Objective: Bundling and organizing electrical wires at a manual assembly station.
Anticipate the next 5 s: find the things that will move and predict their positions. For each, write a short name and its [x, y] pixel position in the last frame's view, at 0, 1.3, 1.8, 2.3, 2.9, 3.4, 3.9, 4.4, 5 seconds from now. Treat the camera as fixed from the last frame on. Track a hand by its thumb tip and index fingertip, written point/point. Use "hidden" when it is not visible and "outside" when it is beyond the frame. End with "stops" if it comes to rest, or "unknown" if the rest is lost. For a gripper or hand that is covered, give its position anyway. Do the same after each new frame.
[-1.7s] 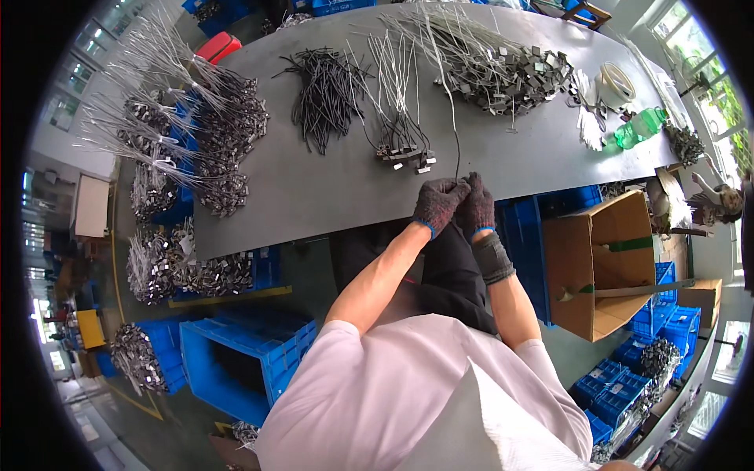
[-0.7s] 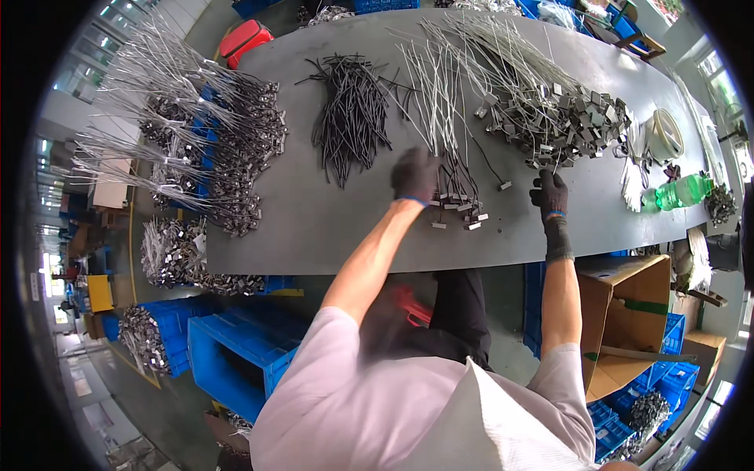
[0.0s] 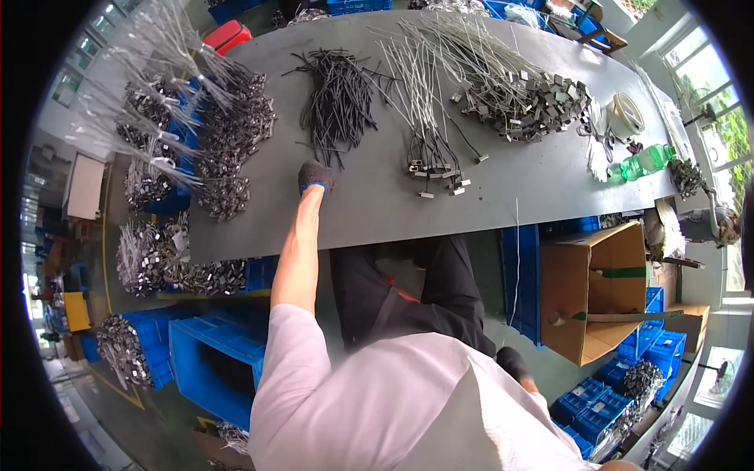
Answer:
white wire with metal clip: [517, 271] [480, 235] [499, 124] hidden hidden hidden hidden hidden hidden
white wire with metal clip: hidden hidden hidden hidden hidden [508, 140] [510, 264] [457, 217] [477, 237]
short black sleeve tube: hidden [441, 160] [478, 184] hidden hidden hidden hidden hidden hidden
short black sleeve tube: hidden hidden hidden hidden hidden hidden [336, 163] [395, 139] [465, 185]
left hand: [325, 170]/[319, 171] [443, 156]/[443, 159] [478, 215]/[476, 214] [405, 159]/[398, 163] [373, 156]/[370, 154] [332, 165]/[325, 168] [340, 169]/[342, 172] [419, 149]/[421, 149] [473, 185]/[471, 192]
right hand: [498, 358]/[500, 356] [493, 306]/[493, 306] [467, 207]/[473, 196] [468, 162]/[473, 156] [505, 135]/[505, 141] [508, 202]/[504, 205] [496, 353]/[498, 356] [497, 288]/[495, 286] [488, 276]/[487, 275]

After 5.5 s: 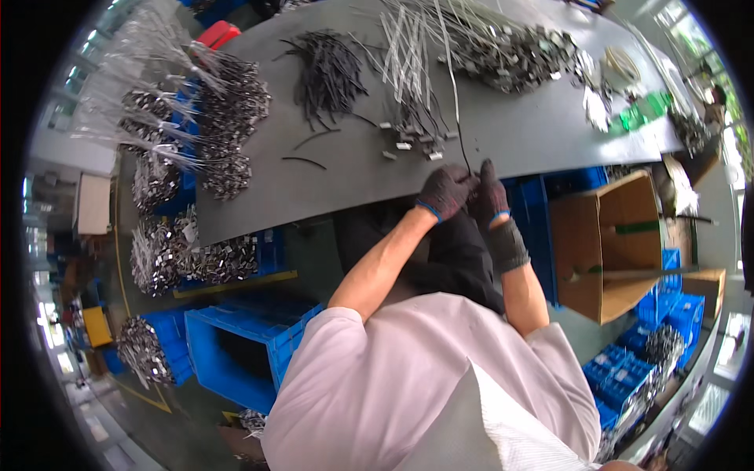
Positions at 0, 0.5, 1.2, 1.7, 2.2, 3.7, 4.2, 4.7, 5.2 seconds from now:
bundle of sleeved wires with metal clips: [410, 94] [410, 94] [410, 94] [410, 94] [410, 94] [410, 94] [410, 94] [416, 102] [445, 110]
white wire with metal clip: [454, 85] [441, 107] hidden hidden hidden hidden hidden hidden hidden
white wire with metal clip: hidden hidden hidden [521, 110] [485, 155] [440, 70] hidden hidden hidden
short black sleeve tube: [463, 148] [449, 141] hidden hidden hidden hidden hidden hidden hidden
short black sleeve tube: hidden hidden hidden [351, 128] [428, 115] [452, 132] hidden hidden hidden
left hand: [478, 178]/[468, 179] [464, 167]/[456, 168] [365, 119]/[354, 127] [363, 132]/[364, 138] [447, 123]/[449, 125] [462, 168]/[461, 170] [415, 139]/[406, 143] [411, 119]/[401, 123] [454, 143]/[443, 137]
right hand: [467, 181]/[474, 168] [466, 179]/[476, 156] [508, 86]/[519, 83] [526, 215]/[528, 215] [509, 264]/[505, 260] [452, 173]/[456, 152] [460, 111]/[463, 105] [407, 98]/[425, 102] [447, 144]/[446, 133]

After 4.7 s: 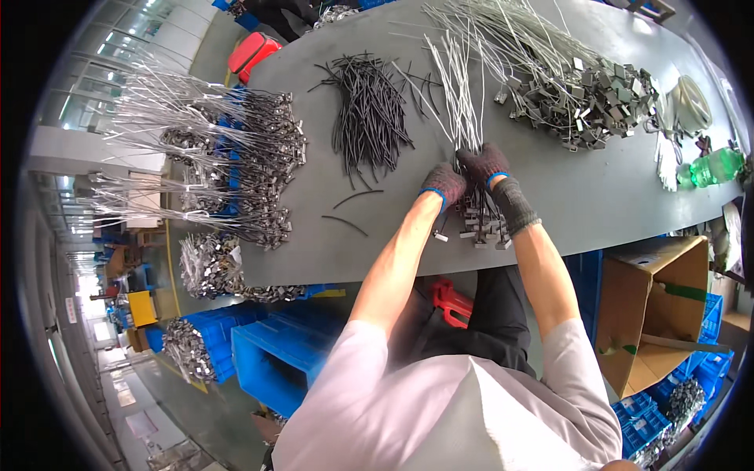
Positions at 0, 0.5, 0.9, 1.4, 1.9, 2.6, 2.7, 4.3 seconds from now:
bundle of sleeved wires with metal clips: [470, 153] [501, 172] [506, 243] [413, 156] [365, 163] [385, 170] [390, 172] [432, 176]
white tie strip: hidden hidden hidden hidden hidden [646, 166] [645, 171] [476, 225]
left hand: [463, 174]/[453, 175] [508, 218]/[497, 205] [509, 181]/[517, 194] [448, 136]/[416, 96] [369, 117]/[370, 112] [370, 129]/[381, 119] [377, 130]/[386, 116] [477, 194]/[464, 182]
right hand: [459, 151]/[481, 151] [502, 206]/[502, 192] [530, 303]/[527, 295] [492, 232]/[520, 182] [638, 173]/[641, 167] [623, 199]/[626, 197] [620, 206]/[623, 205] [487, 251]/[478, 244]

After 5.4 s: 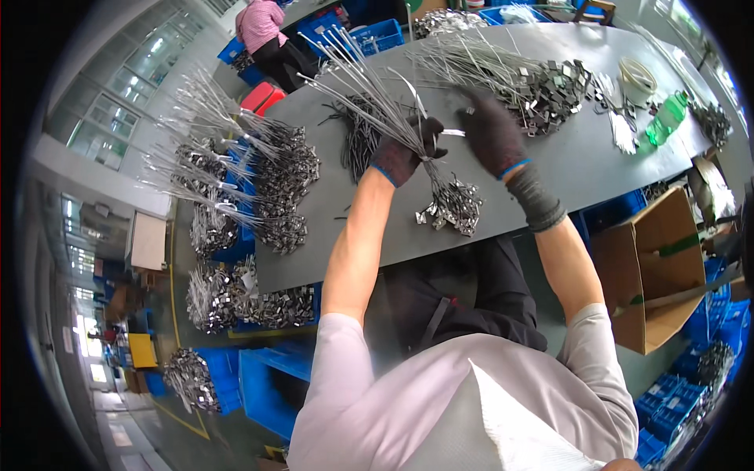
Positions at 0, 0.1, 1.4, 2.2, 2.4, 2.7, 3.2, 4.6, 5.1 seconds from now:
bundle of sleeved wires with metal clips: [415, 144] [417, 141] [421, 142] [416, 153] [416, 150] [425, 153] [381, 151] [235, 185] [237, 163]
white tie strip: [429, 132] [430, 137] [433, 153] [429, 158] [428, 153] [433, 162] [410, 173] hidden hidden
left hand: [430, 124]/[434, 126] [434, 124]/[439, 128] [413, 121]/[420, 130] [428, 153]/[429, 143] [420, 148]/[418, 141] [417, 161]/[420, 174] [378, 115]/[399, 127] [248, 174]/[235, 186] [373, 219]/[369, 229]
right hand: [463, 104]/[462, 87] [445, 139]/[441, 137] [452, 133]/[451, 124] [444, 159]/[428, 150] [440, 157]/[432, 157] [453, 155]/[452, 154] [504, 180]/[500, 174] [480, 196]/[481, 190] [478, 200]/[479, 191]

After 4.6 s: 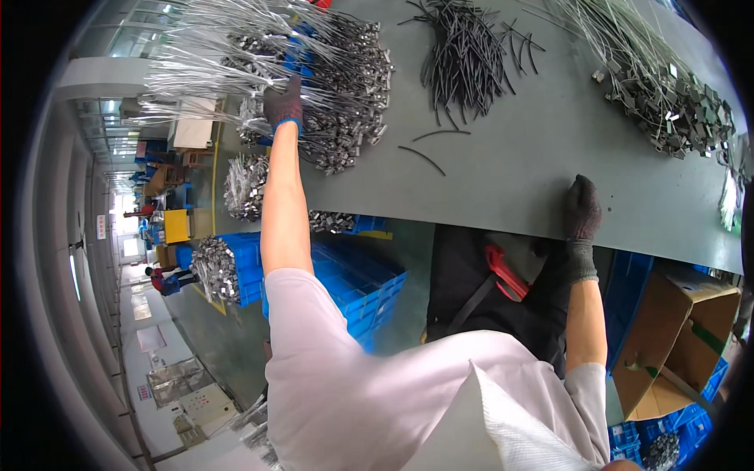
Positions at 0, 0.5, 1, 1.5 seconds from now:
bundle of sleeved wires with metal clips: [277, 89] [282, 64] stops
short black sleeve tube: [423, 157] [428, 143] [464, 134] [466, 130]
left hand: [294, 79]/[277, 91] [444, 157]/[436, 165] [469, 145]/[458, 147] [468, 146]/[460, 144]
right hand: [578, 186]/[580, 177] [573, 188]/[578, 178] [678, 148]/[693, 144] [653, 181]/[657, 175]

